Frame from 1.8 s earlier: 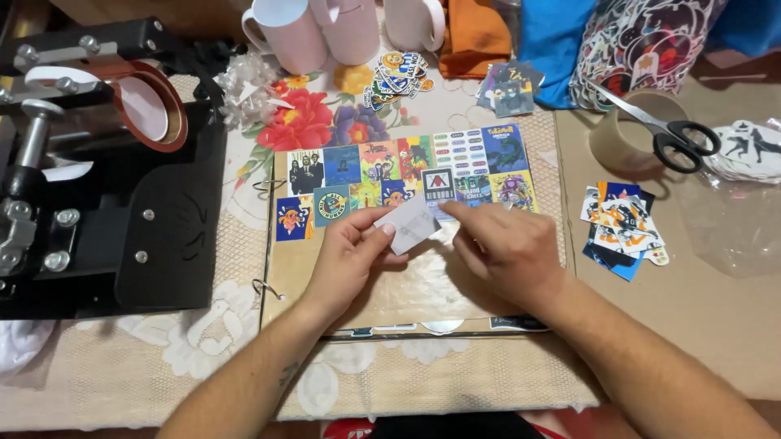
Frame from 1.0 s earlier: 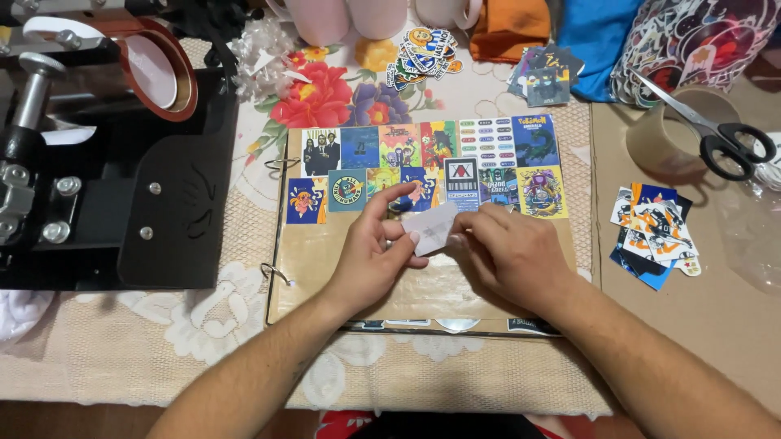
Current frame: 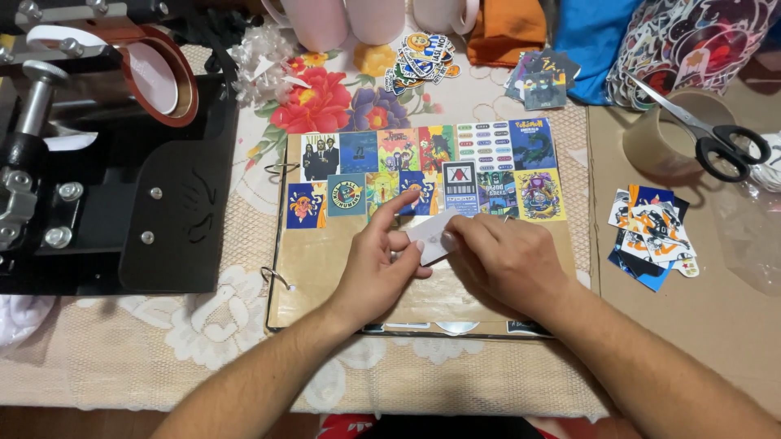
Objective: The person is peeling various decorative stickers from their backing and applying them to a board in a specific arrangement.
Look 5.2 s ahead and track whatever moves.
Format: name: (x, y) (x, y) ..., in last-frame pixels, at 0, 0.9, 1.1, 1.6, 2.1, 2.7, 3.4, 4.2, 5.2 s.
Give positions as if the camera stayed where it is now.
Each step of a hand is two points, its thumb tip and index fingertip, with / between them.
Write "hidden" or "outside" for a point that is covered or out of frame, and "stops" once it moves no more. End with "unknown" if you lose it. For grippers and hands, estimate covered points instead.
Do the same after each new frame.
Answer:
left hand: (418, 247)/(418, 192) (421, 250)/(417, 193) (422, 250)/(418, 193) (425, 249)/(419, 195) (427, 246)/(436, 215) (419, 238)/(431, 221) (434, 242)/(450, 217) (425, 240)/(437, 224) (439, 243)/(448, 199)
right hand: (455, 237)/(450, 224) (445, 252)/(434, 235) (442, 251)/(437, 243) (446, 244)/(443, 240) (445, 252)/(437, 245) (445, 250)/(443, 250) (438, 245)/(455, 252) (444, 242)/(465, 260) (440, 244)/(463, 267)

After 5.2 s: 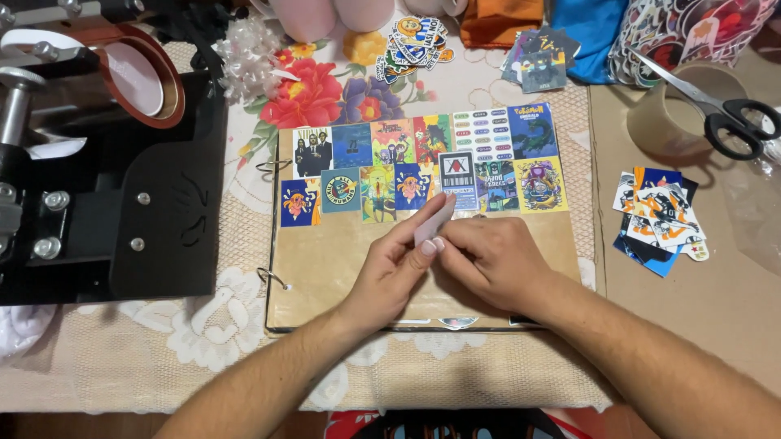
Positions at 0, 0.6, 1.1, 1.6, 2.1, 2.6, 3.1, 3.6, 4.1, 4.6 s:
blue sticker with orange cartoon character: (433, 221) (433, 234) (431, 234) (434, 237) (431, 227) (427, 232) (411, 216) (435, 234) (646, 206) (652, 209)
left hand: (434, 237)/(442, 191) (422, 229)/(446, 215) (416, 228)/(439, 219) (420, 229)/(446, 223) (421, 226)/(443, 206) (418, 226)/(441, 216) (400, 209)/(424, 201) (426, 235)/(423, 227) (340, 193)/(346, 188) (385, 240)/(391, 226)
right hand: (435, 238)/(460, 260) (444, 241)/(465, 262) (451, 238)/(466, 260) (456, 243)/(474, 263) (445, 234)/(447, 243) (453, 230)/(463, 254) (510, 190)/(490, 207) (464, 238)/(458, 211) (665, 226)/(663, 225) (429, 229)/(428, 198)

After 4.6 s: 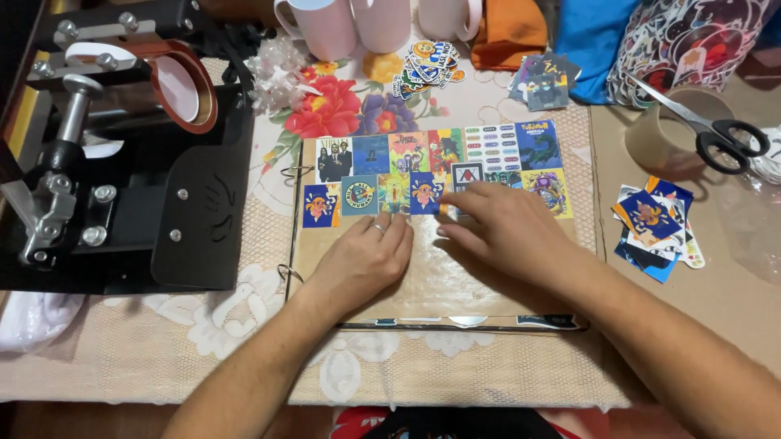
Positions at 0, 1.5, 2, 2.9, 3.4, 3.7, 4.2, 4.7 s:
left hand: (401, 240)/(407, 227) (413, 245)/(405, 224) (398, 227)/(401, 219) (432, 170)/(441, 176) (456, 192)/(459, 164) (463, 154)/(452, 124) (467, 145)/(466, 130) (452, 109)/(448, 97)
right hand: (443, 229)/(442, 201) (446, 203)/(438, 188) (471, 174)/(459, 163) (478, 171)/(465, 163) (524, 134)/(511, 119) (595, 151)/(573, 136) (586, 141)/(583, 128) (563, 171)/(560, 166)

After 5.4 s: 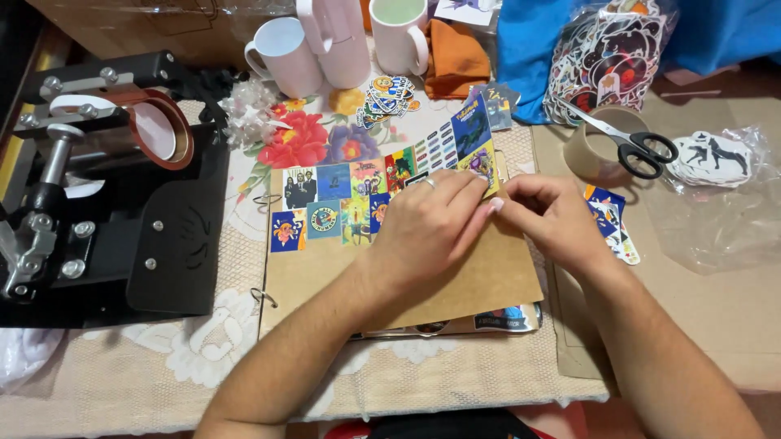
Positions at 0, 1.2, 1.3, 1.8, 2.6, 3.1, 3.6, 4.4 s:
yellow sticker with purple cartoon art: (481, 168) (501, 168) (501, 168) (501, 168) (501, 168) (492, 183) (491, 188) (480, 193)
brown binder page with stickers: (397, 232) (403, 232) (408, 230) (410, 219) (411, 214) (401, 235) stops
left hand: (492, 207)/(487, 182) (505, 218)/(498, 149) (472, 166)/(455, 105) (429, 74)/(421, 77) (452, 100)/(453, 101) (504, 224)/(494, 186) (482, 207)/(489, 201) (462, 180)/(468, 185)
right hand: (489, 201)/(492, 212) (503, 226)/(510, 234) (508, 232)/(512, 239) (526, 217)/(488, 217) (549, 194)/(475, 190) (495, 245)/(481, 234) (494, 236)/(494, 257) (500, 242)/(502, 268)

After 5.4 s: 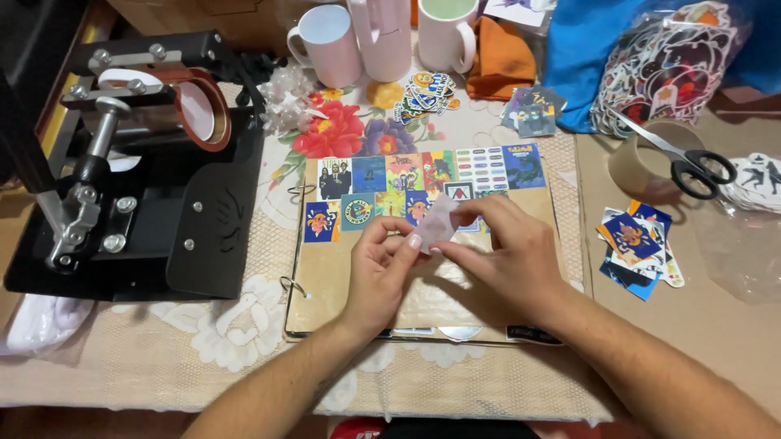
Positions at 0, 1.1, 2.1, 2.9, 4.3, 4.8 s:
yellow sticker with purple cartoon art: (437, 224) (441, 239) (438, 253) (446, 240) (442, 233) (440, 240)
left hand: (414, 238)/(412, 231) (434, 250)/(447, 233) (424, 239)/(433, 235) (443, 250)/(446, 243) (432, 232)/(456, 219) (426, 229)/(449, 235)
right hand: (436, 241)/(453, 217) (451, 240)/(445, 239) (450, 247)/(453, 246) (449, 252)/(458, 261) (441, 230)/(440, 266) (439, 242)/(435, 265)

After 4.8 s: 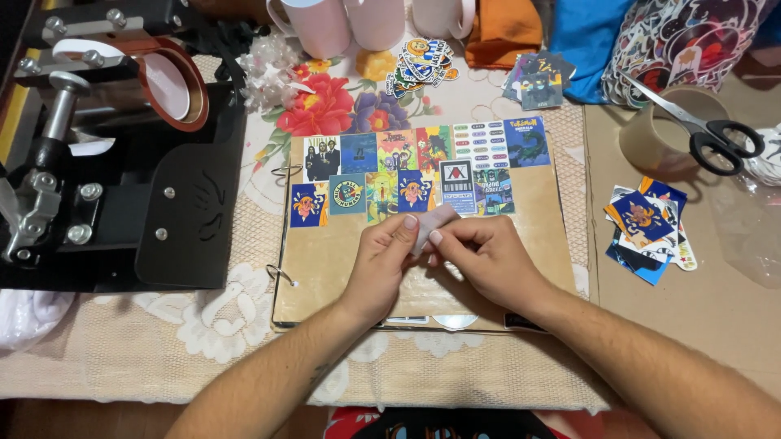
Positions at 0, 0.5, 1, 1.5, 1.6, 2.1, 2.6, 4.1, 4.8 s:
yellow sticker with purple cartoon art: (432, 227) (425, 225) (412, 218) (403, 214) (410, 216) (431, 228) (640, 228) (654, 226) (654, 226)
left hand: (417, 216)/(442, 221) (403, 210)/(428, 220) (387, 198)/(418, 205) (412, 218)/(408, 205) (418, 218)/(417, 204) (424, 234)/(422, 230) (444, 258)/(449, 252) (496, 223)/(489, 206) (470, 193)/(475, 194)
right hand: (429, 231)/(425, 255) (433, 232)/(433, 260) (441, 237)/(445, 266) (482, 198)/(481, 238) (486, 187)/(485, 224) (488, 226)/(490, 183) (641, 267)/(653, 264) (525, 225)/(531, 243) (540, 225)/(531, 236)

